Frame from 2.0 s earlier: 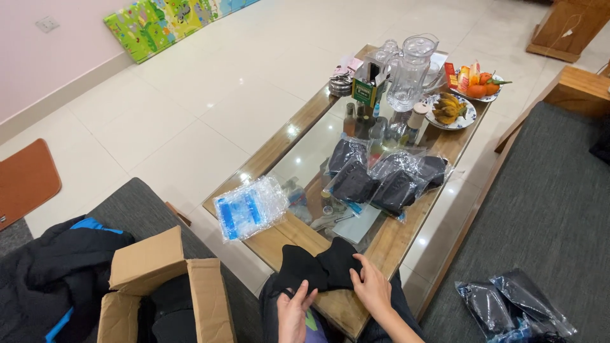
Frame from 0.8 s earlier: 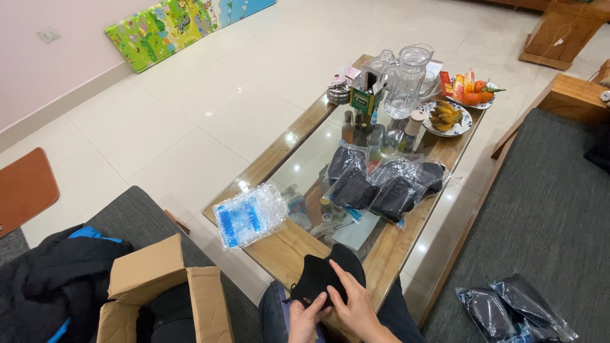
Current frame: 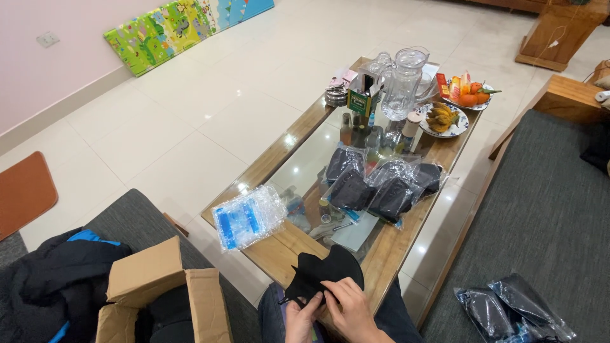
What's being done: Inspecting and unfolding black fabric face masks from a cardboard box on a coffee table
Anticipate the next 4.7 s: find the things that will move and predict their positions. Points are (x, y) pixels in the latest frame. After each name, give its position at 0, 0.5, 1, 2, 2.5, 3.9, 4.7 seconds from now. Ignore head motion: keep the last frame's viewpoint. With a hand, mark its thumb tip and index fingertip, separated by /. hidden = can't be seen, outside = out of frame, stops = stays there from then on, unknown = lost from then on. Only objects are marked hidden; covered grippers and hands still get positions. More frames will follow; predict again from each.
black fabric face mask: (309, 279) (304, 282) (276, 284) (295, 280) (298, 280) (309, 291) (334, 275)
black fabric face mask: (313, 276) (306, 307) (334, 270) (338, 269) (338, 269) (338, 269) hidden
left hand: (318, 298)/(317, 293) (312, 304)/(307, 305) (286, 298)/(281, 303) (303, 298)/(300, 302) (306, 299)/(304, 301) (322, 306)/(323, 303) (301, 298)/(297, 283)
right hand: (328, 296)/(323, 285) (329, 303)/(324, 298) (352, 280)/(353, 277) (355, 282)/(354, 265) (354, 283)/(354, 265) (330, 296)/(325, 290) (354, 281)/(357, 272)

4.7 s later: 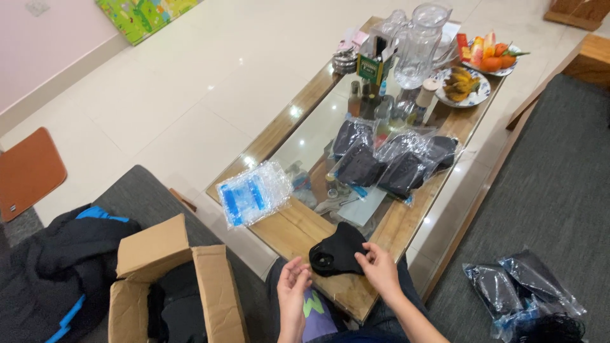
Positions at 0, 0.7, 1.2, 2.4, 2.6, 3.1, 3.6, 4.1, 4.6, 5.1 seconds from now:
stack of black face masks: (337, 252) (347, 253) (341, 252) (344, 256) (346, 256) (347, 257) (346, 258) (347, 256) (346, 259) (331, 263)
left hand: (307, 274)/(302, 259) (338, 261)/(327, 235) (331, 261)/(329, 228) (332, 266)/(340, 235) (333, 266)/(340, 233) (333, 265)/(340, 232) (335, 266)/(340, 235) (337, 268)/(343, 235) (342, 267)/(327, 237) (330, 257)/(323, 240)
right hand: (359, 256)/(362, 248) (354, 260)/(367, 237) (350, 262)/(351, 244) (353, 262)/(350, 240) (354, 263)/(351, 239) (355, 262)/(352, 239) (353, 264)/(349, 238) (355, 263)/(351, 238) (355, 262)/(353, 243) (345, 266)/(336, 252)

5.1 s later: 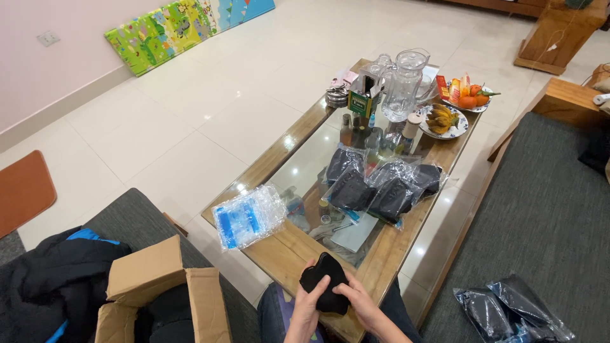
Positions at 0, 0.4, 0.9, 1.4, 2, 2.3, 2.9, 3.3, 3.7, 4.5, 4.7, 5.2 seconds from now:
stack of black face masks: (326, 281) (327, 279) (343, 269) (342, 270) (364, 261) (344, 275) (340, 282) (342, 277) (343, 277) (330, 278) (325, 270) (325, 266)
clear plastic bag with blue strip: hidden hidden hidden (242, 218) (306, 260) (304, 256) (303, 253) (314, 255) (323, 258) (311, 262) (316, 259) (321, 262)
left hand: (324, 279)/(317, 263) (305, 273)/(325, 269) (287, 242)/(274, 226) (251, 231)/(253, 226) (330, 295)/(319, 279) (319, 280)/(317, 275) (315, 277)/(314, 271) (324, 281)/(323, 275) (323, 284)/(290, 272) (320, 286)/(321, 273) (322, 283)/(326, 281) (336, 293)/(338, 288)
right hand: (338, 289)/(329, 275) (333, 289)/(333, 266) (352, 275)/(348, 269) (352, 277)/(348, 272) (371, 268)/(369, 259) (350, 281)/(350, 270) (345, 283)/(352, 271) (344, 277)/(342, 269) (347, 272)/(346, 267) (344, 276)/(340, 266) (339, 282)/(338, 261) (341, 276)/(341, 255)

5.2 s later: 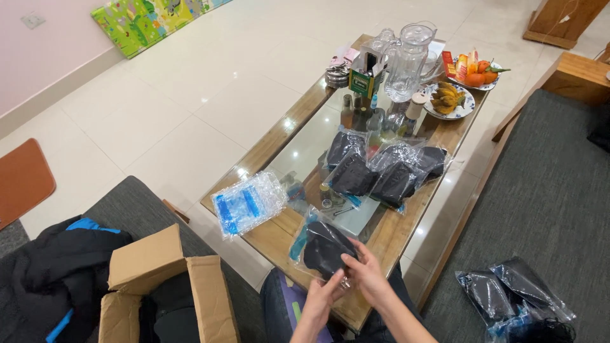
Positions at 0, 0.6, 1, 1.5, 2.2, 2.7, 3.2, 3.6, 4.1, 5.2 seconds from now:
stack of black face masks: (327, 250) (325, 268) (318, 267) (321, 268) (318, 270) (319, 265) (335, 250) (339, 259) (356, 239) (382, 209)
clear plastic bag with blue strip: (323, 246) (327, 264) (322, 264) (324, 266) (321, 268) (322, 264) (335, 249) (339, 257) (356, 238) (382, 205)
left hand: (338, 276)/(341, 270) (323, 279)/(324, 268) (314, 276)/(315, 266) (318, 277)/(320, 269) (313, 278)/(318, 270) (312, 274)/(316, 265) (322, 270)/(305, 248) (331, 271)/(328, 246) (321, 269)/(308, 247) (260, 316)/(258, 299)
right hand: (344, 259)/(343, 238) (341, 273)/(333, 244) (353, 262)/(350, 229) (357, 255)/(355, 247) (350, 256)/(349, 262) (371, 241)/(353, 250) (339, 264)/(353, 225) (347, 271)/(347, 234) (364, 245)/(368, 222) (392, 225)/(412, 212)

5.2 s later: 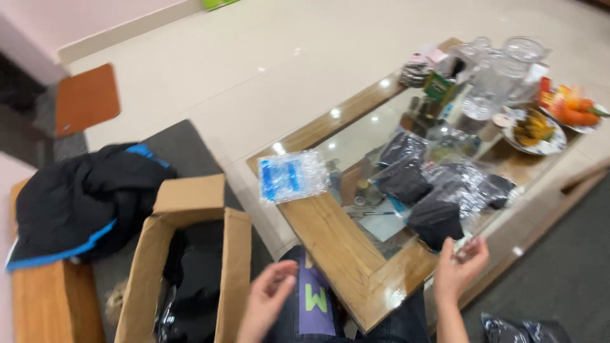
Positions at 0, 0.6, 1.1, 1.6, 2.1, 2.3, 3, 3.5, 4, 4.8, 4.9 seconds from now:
bundle of black face masks with ear loops: hidden (187, 267) (195, 273) (163, 266) (363, 270) (368, 272) (361, 257) (341, 261) (329, 260) (314, 260) (312, 259)
left hand: (291, 280)/(293, 264) (165, 259)/(156, 249) (200, 273)/(172, 261) (178, 263)/(158, 259) (356, 280)/(359, 264) (359, 283)/(369, 257) (349, 278)/(338, 247) (344, 272)/(347, 266) (335, 271)/(338, 269) (322, 274)/(321, 265) (319, 273)/(317, 264)
right hand: (446, 241)/(474, 236) (324, 297)/(320, 287) (321, 303)/(315, 298) (324, 299)/(319, 293) (368, 287)/(373, 252) (376, 288)/(377, 255) (367, 270)/(374, 254) (358, 276)/(373, 252) (349, 290)/(360, 265) (383, 271)/(382, 271) (389, 272)/(390, 277)

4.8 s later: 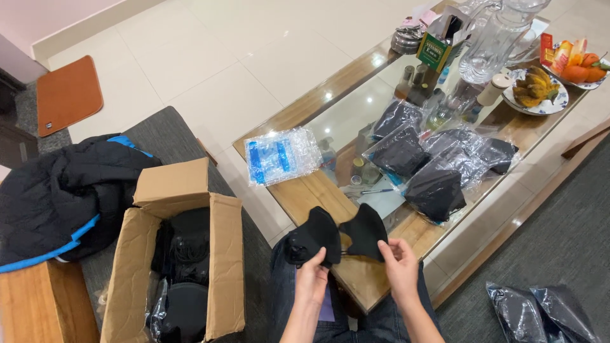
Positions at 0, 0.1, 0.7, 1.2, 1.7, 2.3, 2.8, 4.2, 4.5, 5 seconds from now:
bundle of black face masks with ear loops: (314, 240) (311, 239) (323, 242) (328, 243) (333, 246) (330, 242) (329, 243) (332, 245) (340, 247) (333, 246)
black fabric face mask: (365, 232) (373, 235) (378, 231) (383, 227) (383, 227) (383, 227) (383, 227) hidden hidden hidden
black fabric face mask: hidden hidden hidden hidden hidden hidden (343, 237) (386, 229) stops
left hand: (322, 253)/(321, 244) (319, 252)/(317, 244) (330, 256)/(330, 248) (335, 258)/(334, 247) (341, 261)/(338, 248) (340, 260)/(335, 247) (339, 258)/(337, 249) (341, 263)/(340, 251) (346, 264)/(347, 254) (343, 260)/(341, 252)
right hand: (383, 245)/(383, 245) (390, 245)/(391, 250) (380, 246)/(389, 230) (381, 241)/(393, 226) (364, 254)/(364, 235) (355, 261)/(357, 242) (362, 254)/(363, 244) (360, 255)/(371, 229) (358, 259)/(366, 233) (357, 262)/(366, 234)

